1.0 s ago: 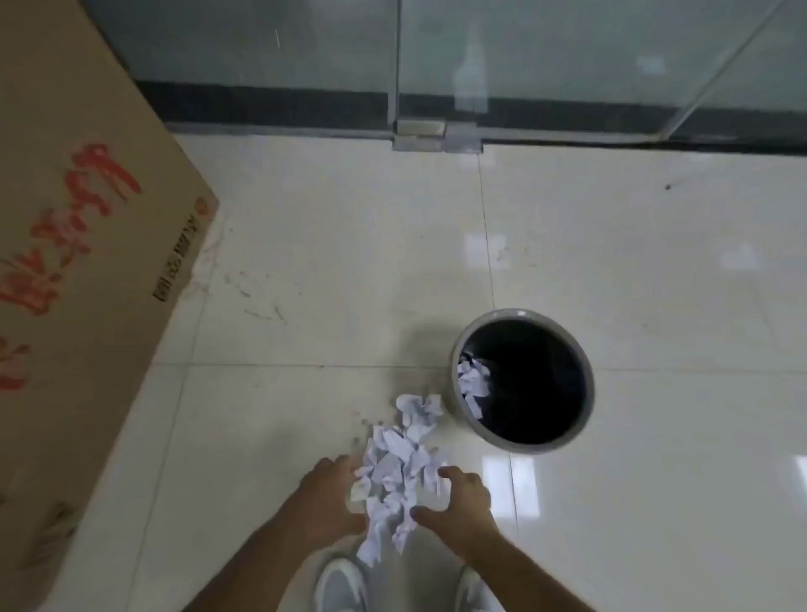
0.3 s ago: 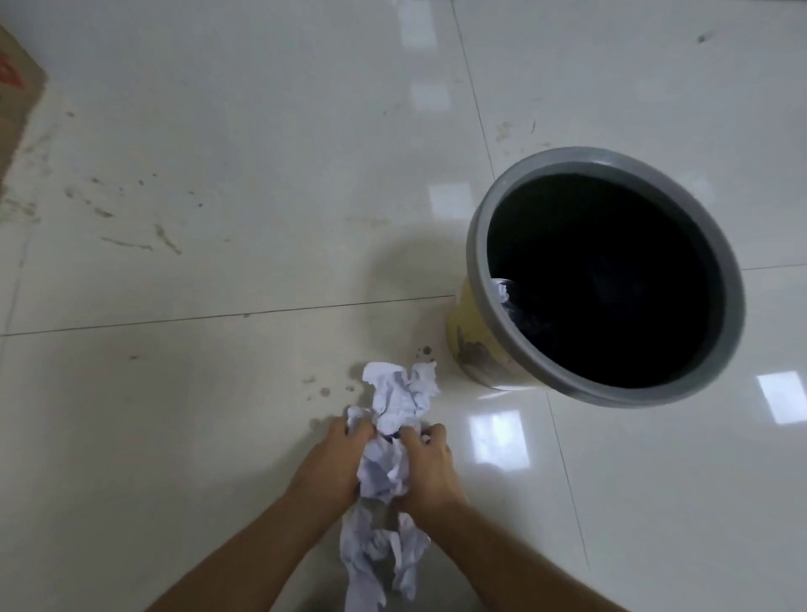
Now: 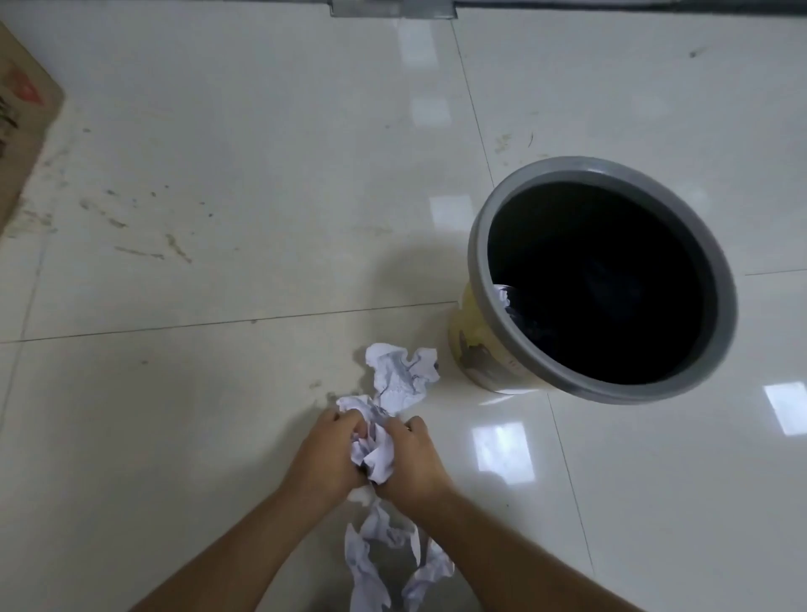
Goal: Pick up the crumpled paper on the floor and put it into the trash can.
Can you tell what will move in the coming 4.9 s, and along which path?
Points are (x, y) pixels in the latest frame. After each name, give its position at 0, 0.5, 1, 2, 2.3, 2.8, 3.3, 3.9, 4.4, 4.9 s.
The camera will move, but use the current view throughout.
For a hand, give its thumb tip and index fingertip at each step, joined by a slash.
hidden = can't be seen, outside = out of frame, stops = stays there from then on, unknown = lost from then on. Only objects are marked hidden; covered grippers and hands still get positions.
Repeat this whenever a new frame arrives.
large bunch of crumpled white paper: (382, 414) (390, 173) (651, 198) (543, 314) (543, 314) (543, 314) (543, 314) (543, 314) (543, 314) hidden
small bunch of crumpled white paper: (391, 559) (391, 559) (391, 559) (391, 559) (391, 559) (403, 554) (391, 270) (654, 186) (591, 278) hidden
left hand: (376, 477)/(373, 447) (399, 219)/(398, 158) (698, 233)/(716, 182) (409, 414)/(399, 289) (362, 591)/(378, 481) (398, 547)/(399, 529) (365, 287)/(378, 265) (616, 194)/(631, 169) (580, 215)/(596, 127) (514, 246)/(509, 186)
right hand: (373, 458)/(373, 433) (419, 192)/(422, 147) (691, 235)/(762, 197) (440, 464)/(424, 360) (411, 557)/(404, 456) (404, 554)/(403, 509) (406, 287)/(409, 248) (654, 202)/(658, 181) (730, 242)/(736, 166) (694, 309)/(721, 248)

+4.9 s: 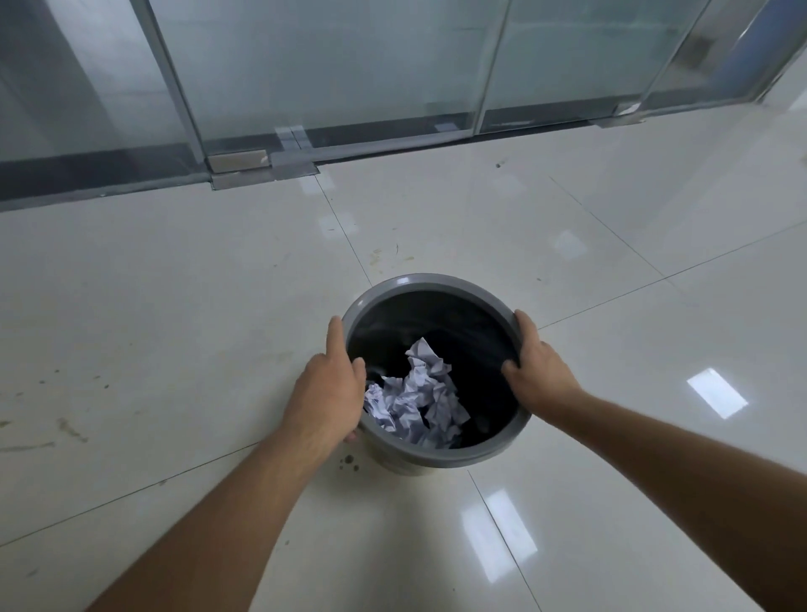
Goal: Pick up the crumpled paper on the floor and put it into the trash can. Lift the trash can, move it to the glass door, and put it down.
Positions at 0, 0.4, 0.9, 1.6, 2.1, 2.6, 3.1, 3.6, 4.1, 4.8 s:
yellow trash can with gray rim: (435, 375) (412, 347) hidden hidden hidden hidden hidden hidden hidden outside
left hand: (361, 355)/(346, 310) (317, 334)/(309, 297) unknown
right hand: (511, 363)/(514, 313) (510, 329)/(501, 293) unknown

